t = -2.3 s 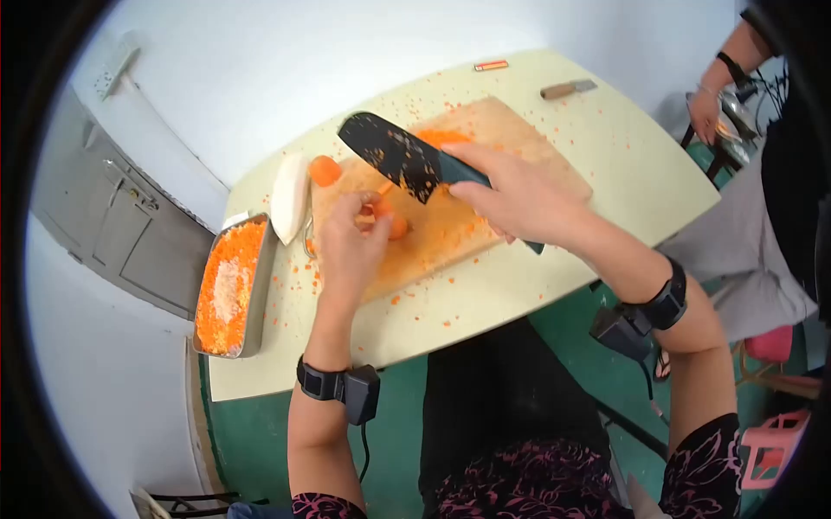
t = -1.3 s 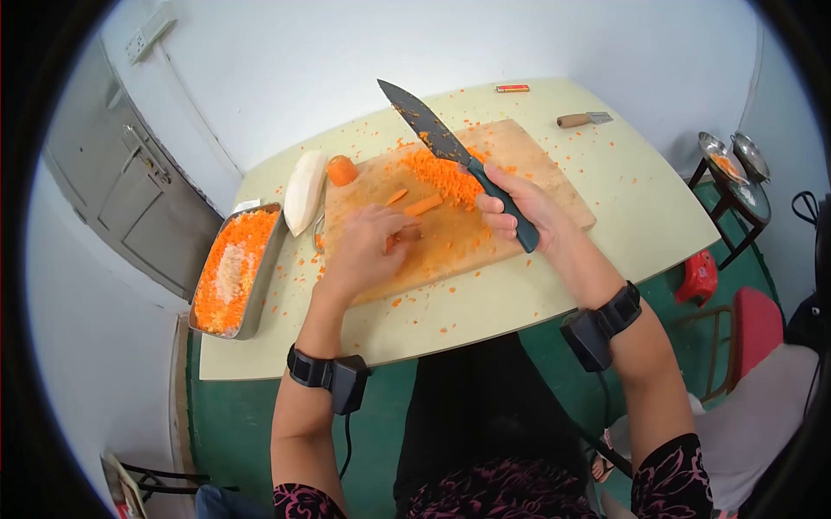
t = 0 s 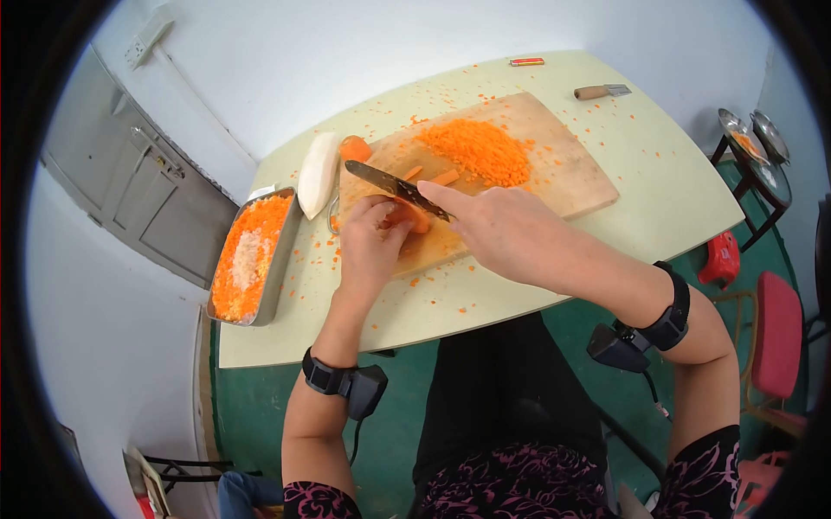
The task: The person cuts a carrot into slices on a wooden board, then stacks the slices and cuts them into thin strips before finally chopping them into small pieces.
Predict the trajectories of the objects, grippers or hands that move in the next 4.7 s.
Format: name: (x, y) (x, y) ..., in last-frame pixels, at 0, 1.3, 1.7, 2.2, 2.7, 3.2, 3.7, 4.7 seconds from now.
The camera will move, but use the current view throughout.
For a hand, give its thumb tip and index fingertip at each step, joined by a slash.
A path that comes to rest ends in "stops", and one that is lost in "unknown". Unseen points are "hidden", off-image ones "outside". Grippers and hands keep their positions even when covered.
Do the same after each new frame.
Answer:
black kitchen knife with teal handle: (422, 199) (428, 207) (449, 221) (456, 224) (436, 199) (440, 214) (439, 219) (446, 223)
right hand: (471, 225)/(442, 184) (446, 215)/(417, 185) (467, 231)/(432, 194) (484, 226)/(435, 193) (458, 202)/(419, 179) (460, 216)/(416, 186) (463, 226)/(421, 192) (466, 230)/(427, 196)

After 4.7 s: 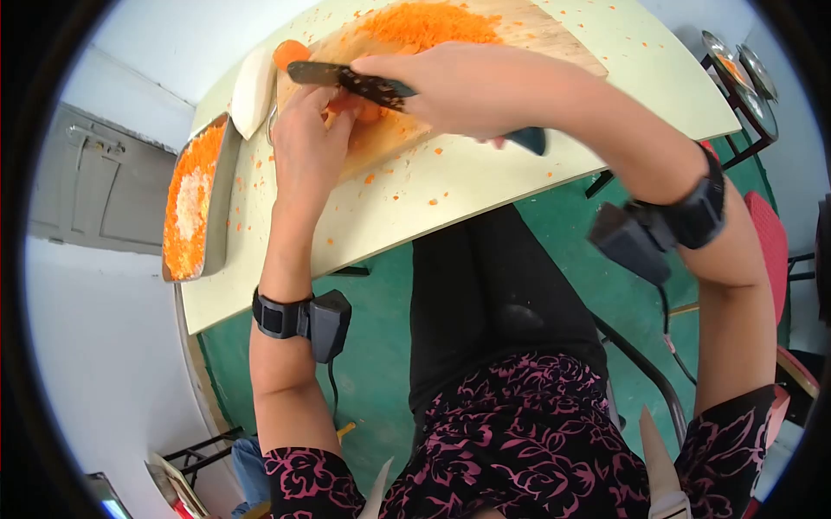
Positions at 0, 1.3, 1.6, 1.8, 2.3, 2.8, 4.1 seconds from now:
black kitchen knife with teal handle: (400, 95) (377, 87) (369, 90) (376, 96) (373, 92) (389, 94) (391, 89)
right hand: (426, 96)/(373, 69) (398, 92)/(349, 55) (405, 98)/(347, 63) (412, 104)/(351, 68) (397, 94)/(344, 65) (411, 99)/(368, 65) (427, 98)/(375, 56)

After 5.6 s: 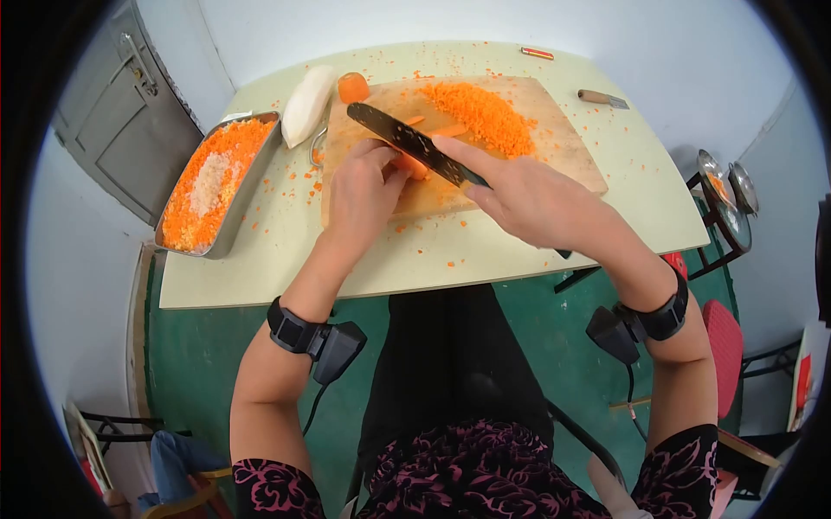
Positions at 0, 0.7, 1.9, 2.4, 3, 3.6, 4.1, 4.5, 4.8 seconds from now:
black kitchen knife with teal handle: (452, 169) hidden hidden (469, 150) (524, 116) (512, 121) (528, 122) stops
thick carrot chunk: (409, 166) hidden hidden (403, 159) (408, 158) (379, 135) hidden hidden hidden
stack of carrot slices: hidden hidden hidden hidden (459, 136) (459, 136) (452, 143) (443, 144) (434, 159)
left hand: (400, 171)/(401, 160) (345, 148)/(344, 131) (394, 151)/(383, 146) (413, 163)/(390, 140) (399, 173)/(398, 144) (375, 155)/(387, 122) (445, 133)/(429, 114) (421, 142)/(422, 127) (405, 165)/(411, 144)
right hand: (475, 188)/(445, 141) (425, 185)/(407, 174) (429, 186)/(407, 172) (482, 172)/(467, 160) (522, 129)/(511, 121) (525, 134)/(511, 134) (538, 124)/(527, 133) (534, 126)/(525, 135) (531, 129)/(521, 138)

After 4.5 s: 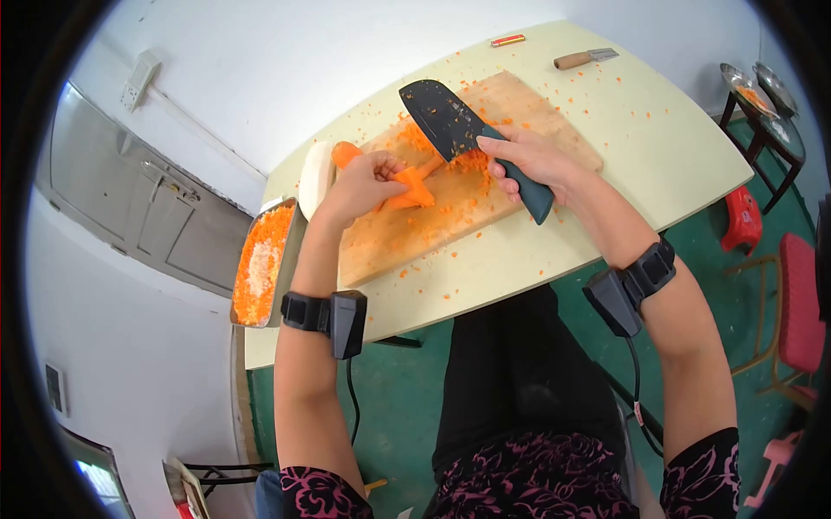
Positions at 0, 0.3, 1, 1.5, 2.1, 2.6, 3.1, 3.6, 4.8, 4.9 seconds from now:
stack of carrot slices: (408, 191) (407, 206) (410, 204) (405, 228) (395, 223) stops
small batch of carrot slices: hidden hidden hidden hidden hidden hidden hidden (392, 152) (410, 189) (413, 190)
left hand: (400, 190)/(399, 176) (393, 216)/(395, 194) (399, 211)/(403, 195) (390, 243)/(397, 210) (389, 232)/(395, 212) (392, 227)/(398, 214) (378, 178)/(379, 169) (385, 150)/(387, 146) (402, 188)/(408, 177) (406, 185)/(410, 172)
right hand: (477, 139)/(479, 148) (475, 143)/(476, 153) (471, 147)/(478, 158) (471, 154)/(478, 160) (470, 157)/(477, 163) (469, 159)/(476, 162) (473, 154)/(477, 159) stops

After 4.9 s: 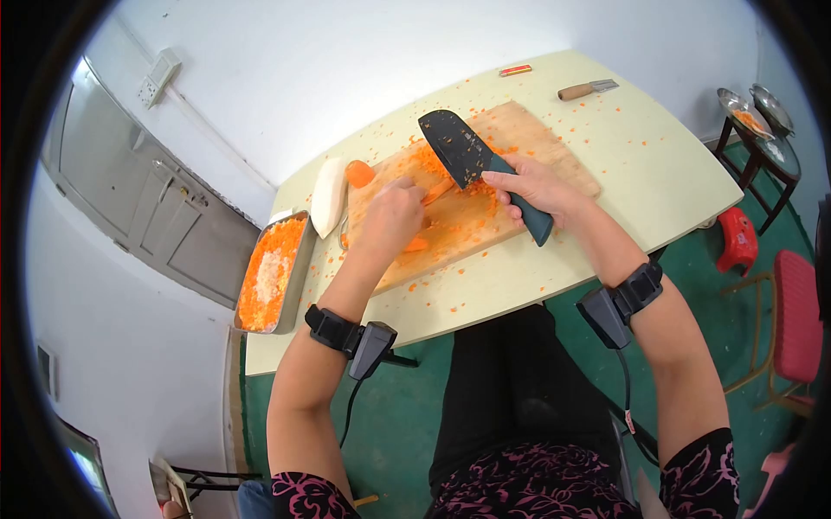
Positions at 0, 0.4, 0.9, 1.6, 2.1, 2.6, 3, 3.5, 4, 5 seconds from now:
black kitchen knife with teal handle: (482, 166) (482, 166) (481, 164) (462, 190) (454, 207) (458, 205) (448, 208) (466, 212) (467, 218) (474, 206)
small batch of carrot slices: (423, 210) (434, 207) (435, 216) (437, 213) (438, 211) (435, 211) (427, 205) (434, 195) (427, 200) (427, 210)
left hand: (417, 205)/(422, 194) (422, 192)/(423, 177) (427, 203)/(435, 194) (415, 226)/(422, 213) (426, 230)/(435, 212) (427, 233)/(436, 214) (429, 238)/(433, 226) (424, 234)/(435, 224) (410, 199)/(416, 183) (383, 213)/(384, 205)
right hand: (482, 175)/(490, 179) (481, 176)/(487, 180) (482, 177)/(492, 182) (487, 203)/(481, 188) (501, 245)/(474, 204) (492, 229)/(493, 214) (478, 234)/(477, 221) (514, 240)/(496, 213) (521, 243)/(489, 214) (506, 231)/(511, 211)

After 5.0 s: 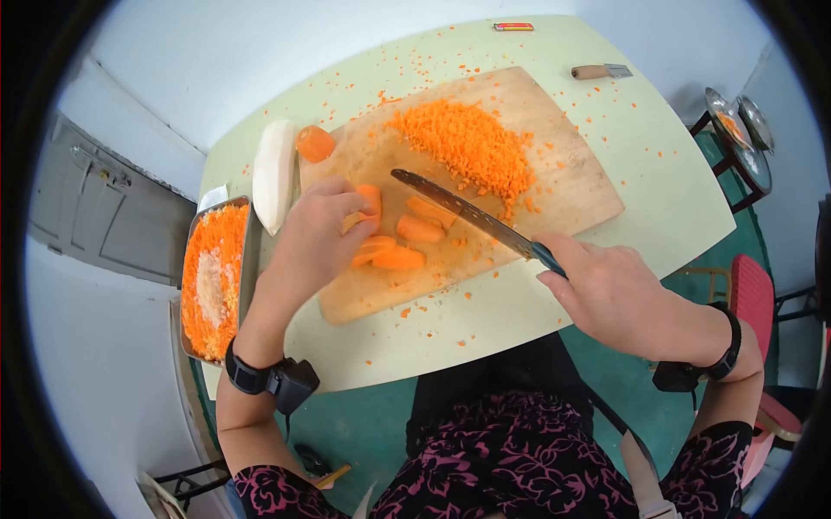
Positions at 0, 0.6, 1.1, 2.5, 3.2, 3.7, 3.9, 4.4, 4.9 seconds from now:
black kitchen knife with teal handle: (506, 236) (471, 222) (448, 211) (484, 209) (466, 230) (458, 211) (464, 210) (442, 213) (440, 204)
small batch of carrot slices: (426, 218) (440, 208) (441, 208) (430, 226) (434, 216) (438, 232) (436, 227) (445, 229) (440, 233)
left hand: (364, 221)/(365, 209) (428, 236)/(433, 218) (427, 246)/(431, 230) (410, 223)/(415, 208) (432, 241)/(431, 227) (433, 237)/(435, 220) (431, 237)/(431, 221) (433, 240)/(432, 220) (425, 239)/(432, 222)
right hand: (550, 280)/(554, 250) (548, 289)/(484, 218) (484, 253)/(417, 188) (514, 238)/(493, 182) (530, 292)/(457, 223) (485, 228)/(443, 170) (506, 236)/(456, 178) (522, 266)/(462, 205) (466, 217)/(425, 174)

